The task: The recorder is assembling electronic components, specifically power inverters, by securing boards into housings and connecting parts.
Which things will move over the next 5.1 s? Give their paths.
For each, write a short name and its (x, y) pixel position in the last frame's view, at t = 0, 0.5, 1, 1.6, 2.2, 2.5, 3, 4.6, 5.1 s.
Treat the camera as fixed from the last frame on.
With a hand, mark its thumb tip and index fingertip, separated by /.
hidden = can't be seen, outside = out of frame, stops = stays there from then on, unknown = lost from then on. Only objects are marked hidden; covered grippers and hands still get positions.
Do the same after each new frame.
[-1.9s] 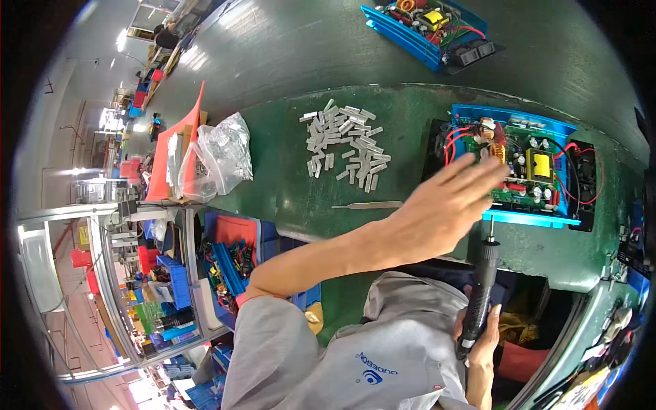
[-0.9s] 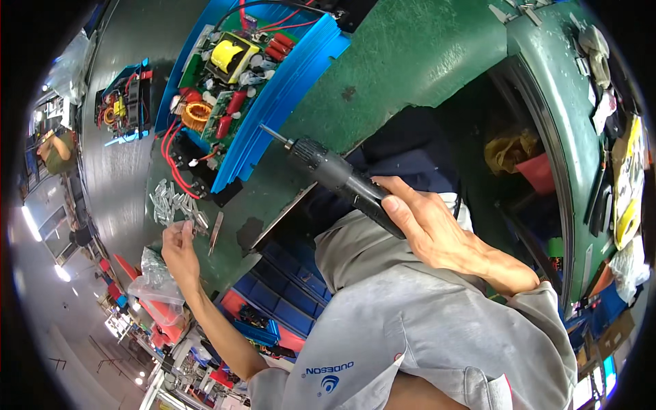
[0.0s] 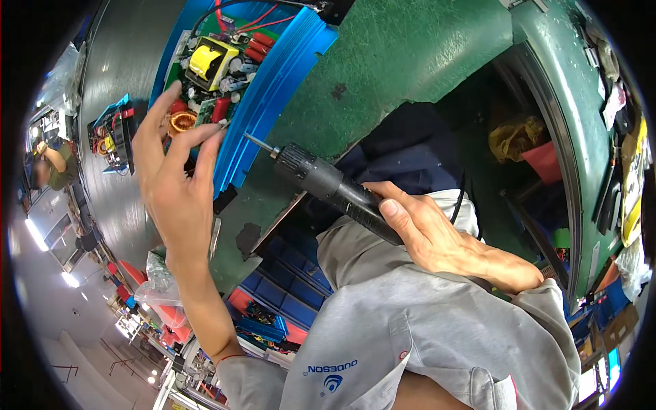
black electric screwdriver: (336, 190) (348, 200) (357, 197) (399, 177) (352, 172) (350, 177) (349, 174) (429, 149) (408, 139)
blue power inverter: (115, 136) (115, 136) (115, 136) (115, 136) (115, 136) (115, 136) (115, 136) (115, 136) (116, 212)
left hand: (208, 133)/(205, 121) (227, 140)/(225, 128) (236, 174)/(241, 140) (192, 238)/(185, 234) (160, 150)/(164, 135) (184, 134)/(183, 131) (217, 120)/(207, 114) (102, 153)/(101, 162) (136, 215)/(140, 214)
right hand: (379, 204)/(365, 194) (391, 185)/(365, 225) (403, 192)/(371, 217) (447, 178)/(414, 181) (400, 191)/(381, 176) (401, 195)/(380, 179) (404, 183)/(377, 185) (472, 152)/(443, 157) (457, 153)/(442, 145)

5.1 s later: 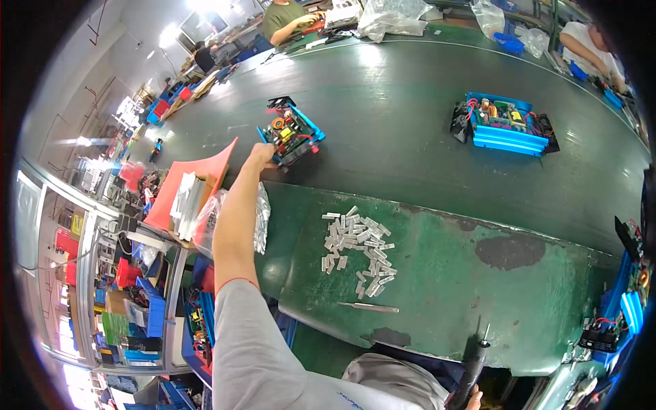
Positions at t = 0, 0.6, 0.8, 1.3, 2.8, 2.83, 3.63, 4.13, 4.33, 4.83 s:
black electric screwdriver: (470, 372) (521, 356) (551, 345) (572, 333) stops
blue power inverter: (290, 133) (442, 208) (505, 278) (504, 292) (497, 294) (496, 295) (476, 294) (482, 300) (482, 305) (492, 289)
left hand: (273, 147)/(274, 151) (387, 197)/(372, 206) (464, 245)/(452, 239) (449, 262)/(425, 249) (445, 295)/(435, 263) (444, 296)/(435, 263) (429, 330)/(432, 321) (432, 335)/(438, 324) (410, 337)/(418, 325) (366, 316)/(369, 308)
right hand: (478, 395)/(470, 385) (522, 375)/(519, 368) (540, 371)/(548, 365) (557, 345)/(569, 333) (500, 329)/(500, 319) (498, 328)/(499, 319) (518, 353)/(526, 343) (515, 348)/(529, 336) (525, 352)/(540, 339) (504, 347)/(512, 338)

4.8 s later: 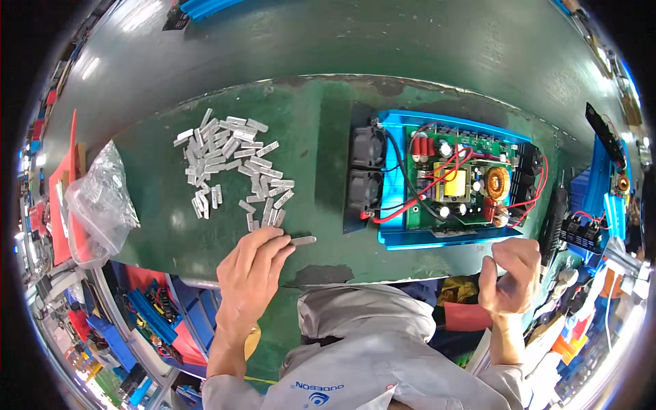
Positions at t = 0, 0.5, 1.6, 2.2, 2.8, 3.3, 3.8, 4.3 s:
black electric screwdriver: (555, 220) (555, 220) (555, 220) (555, 220) (555, 220) (551, 238) (455, 297) (416, 292)
metal tweezers: (292, 242) (257, 244) (222, 252) (301, 248) (429, 264) (406, 240) (426, 224) (425, 226)
small metal clamp bar: hidden hidden hidden hidden (460, 268) (439, 236) (446, 221) (448, 222)
left hand: (282, 249)/(281, 240) (244, 256)/(247, 244) (225, 249)/(228, 236) (312, 251)/(317, 233) (433, 271)/(432, 247) (417, 238)/(419, 231) (433, 223)/(434, 221) (435, 220)/(441, 213)
right hand: (487, 259)/(499, 252) (473, 260)/(474, 255) (246, 188)/(247, 179) (409, 294)/(412, 270) (466, 271)/(466, 260) (540, 257)/(557, 253) (429, 332)/(435, 305) (402, 326)/(418, 293)

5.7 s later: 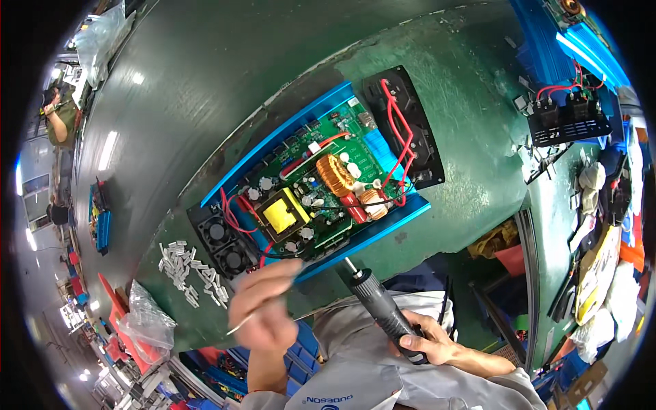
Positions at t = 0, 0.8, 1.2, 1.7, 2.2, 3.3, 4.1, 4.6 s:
black electric screwdriver: (386, 313) (391, 309) (394, 312) (397, 312) (494, 246) (480, 137) stops
metal tweezers: (251, 318) (290, 305) (333, 295) (333, 302) (226, 304) (261, 341) (284, 279) (261, 277)
blue power inverter: (316, 184) (313, 188) (313, 196) (306, 194) (309, 170) stops
small metal clamp bar: hidden hidden hidden hidden hidden (331, 291) (346, 278) (313, 259)
left hand: (274, 299)/(267, 285) (298, 286)/(283, 276) (318, 282)/(319, 253) (318, 279)/(325, 251) (228, 294)/(216, 288) (237, 339)/(277, 307) (293, 289)/(285, 272) (274, 279)/(267, 271)
right hand: (395, 343)/(386, 334) (399, 342)/(384, 324) (429, 314)/(385, 322) (424, 311)/(384, 323) (507, 262)/(489, 235) (335, 299)/(324, 283) (364, 272)/(349, 268) (504, 176)/(524, 156)

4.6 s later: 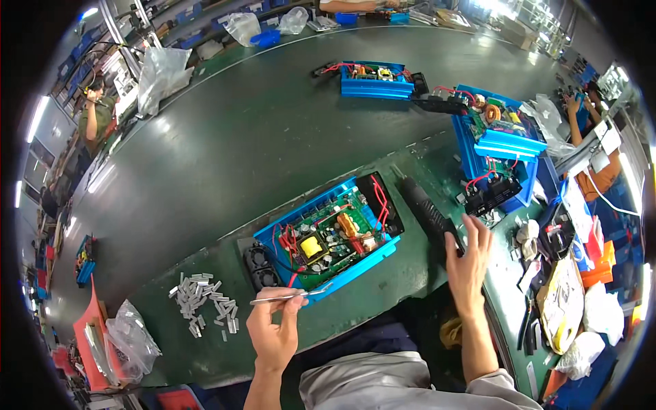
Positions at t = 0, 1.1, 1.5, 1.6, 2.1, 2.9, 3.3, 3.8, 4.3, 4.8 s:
black electric screwdriver: (428, 213) (366, 333) (366, 332) (367, 331) (367, 334) (362, 335) (364, 335) (362, 333) (372, 336) (374, 336)
metal tweezers: (285, 297) (297, 290) (299, 292) (299, 292) (297, 291) (295, 291) (295, 292) (293, 293) (299, 298) (307, 314)
small metal clamp bar: (325, 287) (324, 271) (323, 273) (323, 272) (325, 271) (325, 273) (325, 274) (323, 272) (322, 275) hidden
left hand: (295, 299)/(290, 293) (307, 285)/(300, 282) (309, 286)/(304, 279) (310, 286)/(305, 279) (309, 286)/(302, 278) (303, 287)/(299, 280) (304, 288)/(299, 280) (304, 287)/(300, 279) (309, 291)/(304, 282) (307, 294)/(307, 282)
right hand: (446, 237)/(455, 221) (390, 350)/(382, 342) (396, 345)/(379, 342) (396, 345)/(380, 342) (394, 348)/(380, 342) (388, 351)/(375, 344) (389, 349)/(379, 342) (388, 345)/(375, 344) (401, 330)/(369, 360) (392, 355)/(372, 359)

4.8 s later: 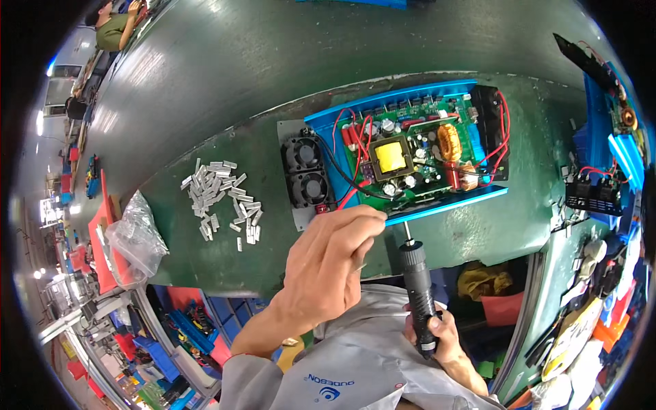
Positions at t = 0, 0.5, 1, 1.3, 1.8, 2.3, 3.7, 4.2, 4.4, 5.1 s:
black electric screwdriver: (419, 293) (418, 291) (420, 296) (430, 301) (441, 305) (438, 307) (527, 242) (518, 200) hidden hidden
metal tweezers: (361, 266) (393, 249) (386, 258) (403, 199) (423, 112) (430, 55) (338, 259) (330, 281) (295, 295) (249, 245)
blue power inverter: (405, 152) (405, 152) (405, 152) (405, 152) (405, 152) (405, 152) (409, 165) (382, 175) (385, 173) (376, 165)
blue power inverter: (359, 3) (359, 3) (359, 3) (359, 3) outside (487, 30) (525, 73) stops
left hand: (368, 235)/(375, 220) (372, 237)/(380, 212) (371, 240)/(384, 212) (379, 126)/(379, 131) outside/(289, 11) (472, 30)/(463, 35) (339, 191)/(368, 210) (336, 256)/(359, 265) (299, 267)/(318, 265) (252, 246)/(243, 240)
right hand: (427, 322)/(403, 310) (450, 308)/(408, 303) (442, 294)/(395, 302) (435, 319)/(430, 299) (435, 331)/(440, 305) (446, 322)/(430, 306) (515, 269)/(535, 238) (416, 248)/(408, 231) (389, 247)/(364, 226) (386, 236)/(372, 223)

